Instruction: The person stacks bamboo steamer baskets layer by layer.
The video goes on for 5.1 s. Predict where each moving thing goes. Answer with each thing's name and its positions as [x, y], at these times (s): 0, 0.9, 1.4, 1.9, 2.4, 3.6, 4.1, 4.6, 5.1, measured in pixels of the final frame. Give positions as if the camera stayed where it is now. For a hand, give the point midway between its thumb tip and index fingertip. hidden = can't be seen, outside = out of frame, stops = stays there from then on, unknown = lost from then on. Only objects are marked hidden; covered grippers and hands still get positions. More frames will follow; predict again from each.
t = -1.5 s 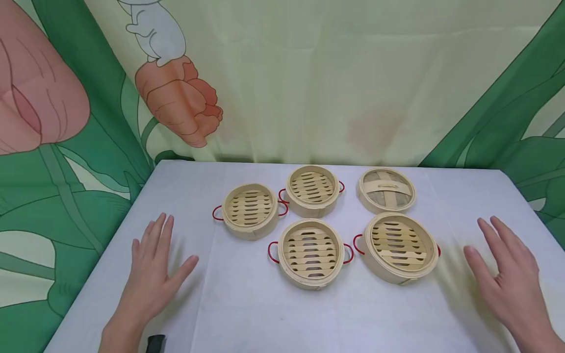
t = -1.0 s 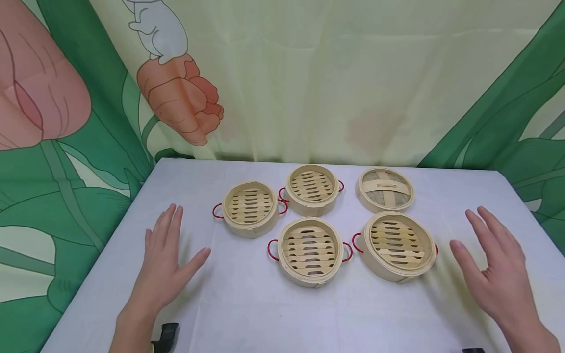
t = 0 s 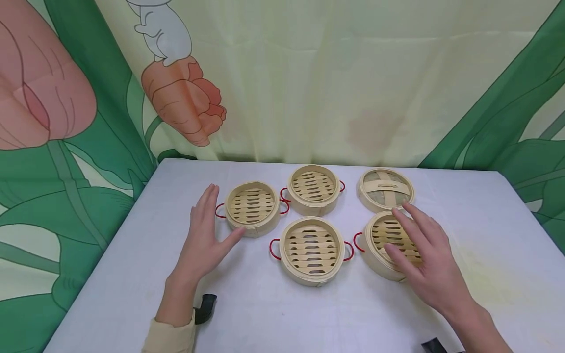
bamboo steamer basket with red handles: [312, 251] [312, 251] [312, 251] [312, 251] [310, 250] [308, 239] [294, 198] [261, 189] [250, 194]
left hand: [233, 208] [241, 202] [243, 202] [244, 204] [244, 209] stops
right hand: [393, 229] [353, 239] [337, 249] [326, 263] [323, 267] [329, 268] [307, 227] [275, 211] [262, 212]

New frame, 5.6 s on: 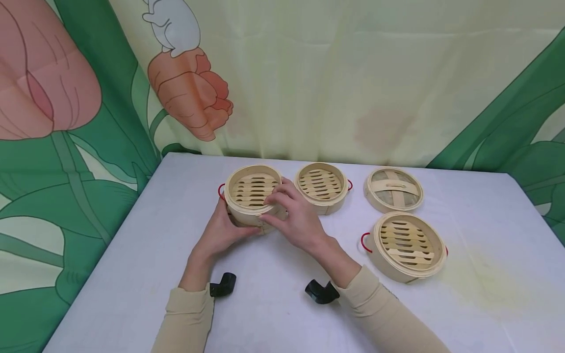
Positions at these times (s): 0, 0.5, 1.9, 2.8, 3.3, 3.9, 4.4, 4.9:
bamboo steamer basket with red handles: [321, 187] [321, 187] [321, 187] [322, 187] [320, 187] [322, 182] [316, 155] [275, 158]
left hand: [251, 207] [249, 208] [234, 193] [244, 192] stops
right hand: [266, 213] [265, 212] [333, 179] [333, 199] [334, 203] [334, 193] [329, 172] [287, 177]

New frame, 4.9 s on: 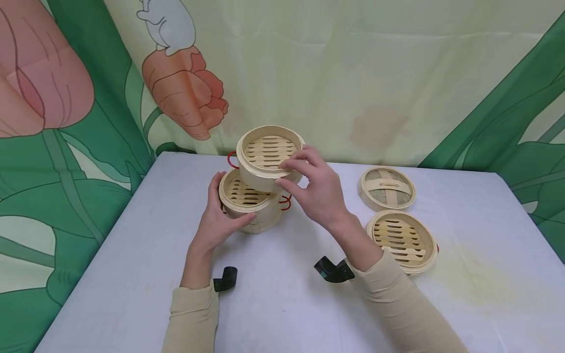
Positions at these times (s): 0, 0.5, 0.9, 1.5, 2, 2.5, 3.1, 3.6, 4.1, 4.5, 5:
bamboo steamer basket with red handles: [270, 157] [246, 171] [244, 176] stops
left hand: [240, 193] [241, 193] [240, 194] [241, 193] [241, 193] [241, 193] [232, 189] [227, 188] [226, 183] [229, 177] [234, 177]
right hand: [282, 176] [255, 190] [251, 195] [250, 195] [249, 194] [259, 188] [317, 165] [375, 179] [404, 208] [411, 235] [415, 256]

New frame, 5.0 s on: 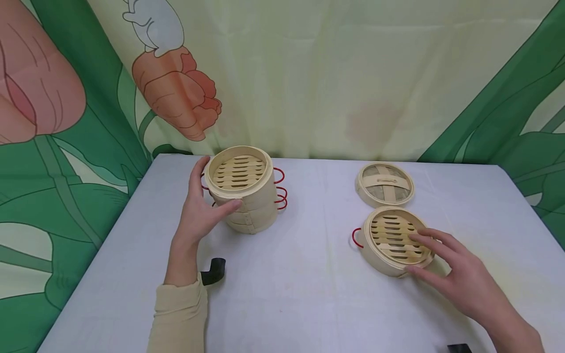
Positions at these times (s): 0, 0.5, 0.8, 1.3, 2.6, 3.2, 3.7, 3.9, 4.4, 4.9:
bamboo steamer basket with red handles: [397, 241] [397, 241] [397, 240] [392, 239] [368, 197] [346, 168] [325, 149] [313, 142] [273, 137] [243, 146]
right hand: [412, 254] [413, 267] [417, 271] [414, 268] [387, 224] [363, 194] [339, 171] [326, 165] [284, 157] [253, 163]

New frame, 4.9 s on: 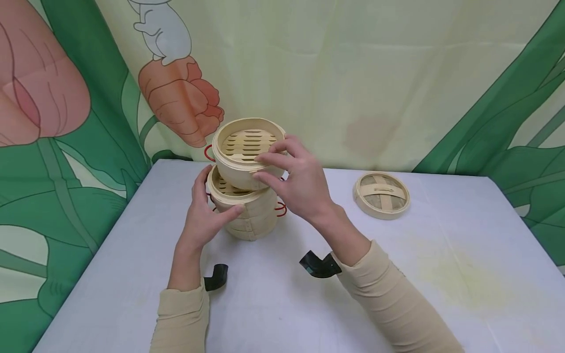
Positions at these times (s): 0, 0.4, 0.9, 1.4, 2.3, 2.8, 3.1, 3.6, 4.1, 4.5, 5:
bamboo steamer basket with red handles: [249, 152] [234, 162] [234, 167] stops
left hand: [228, 185] [226, 185] [228, 187] [228, 186] [210, 172] [219, 163] stops
right hand: [258, 169] [241, 179] [240, 182] [240, 182] [346, 168] [399, 175] [401, 181] [388, 187] [386, 191] [387, 191] [387, 182]

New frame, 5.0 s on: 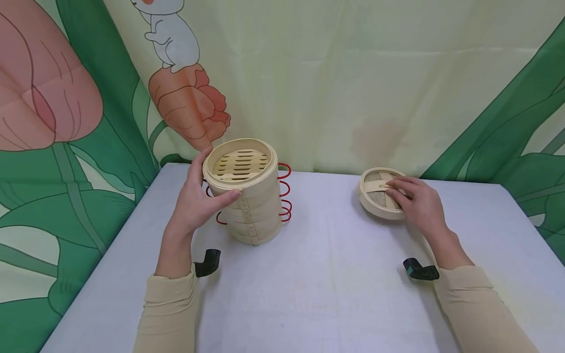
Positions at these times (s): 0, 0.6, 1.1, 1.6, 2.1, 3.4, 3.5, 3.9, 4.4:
woven bamboo steamer lid: [387, 193] [370, 180] [358, 169] [329, 151] [297, 142] [230, 156] stops
right hand: [393, 188] [380, 175] [366, 162] [337, 142] [305, 132] [232, 145] stops

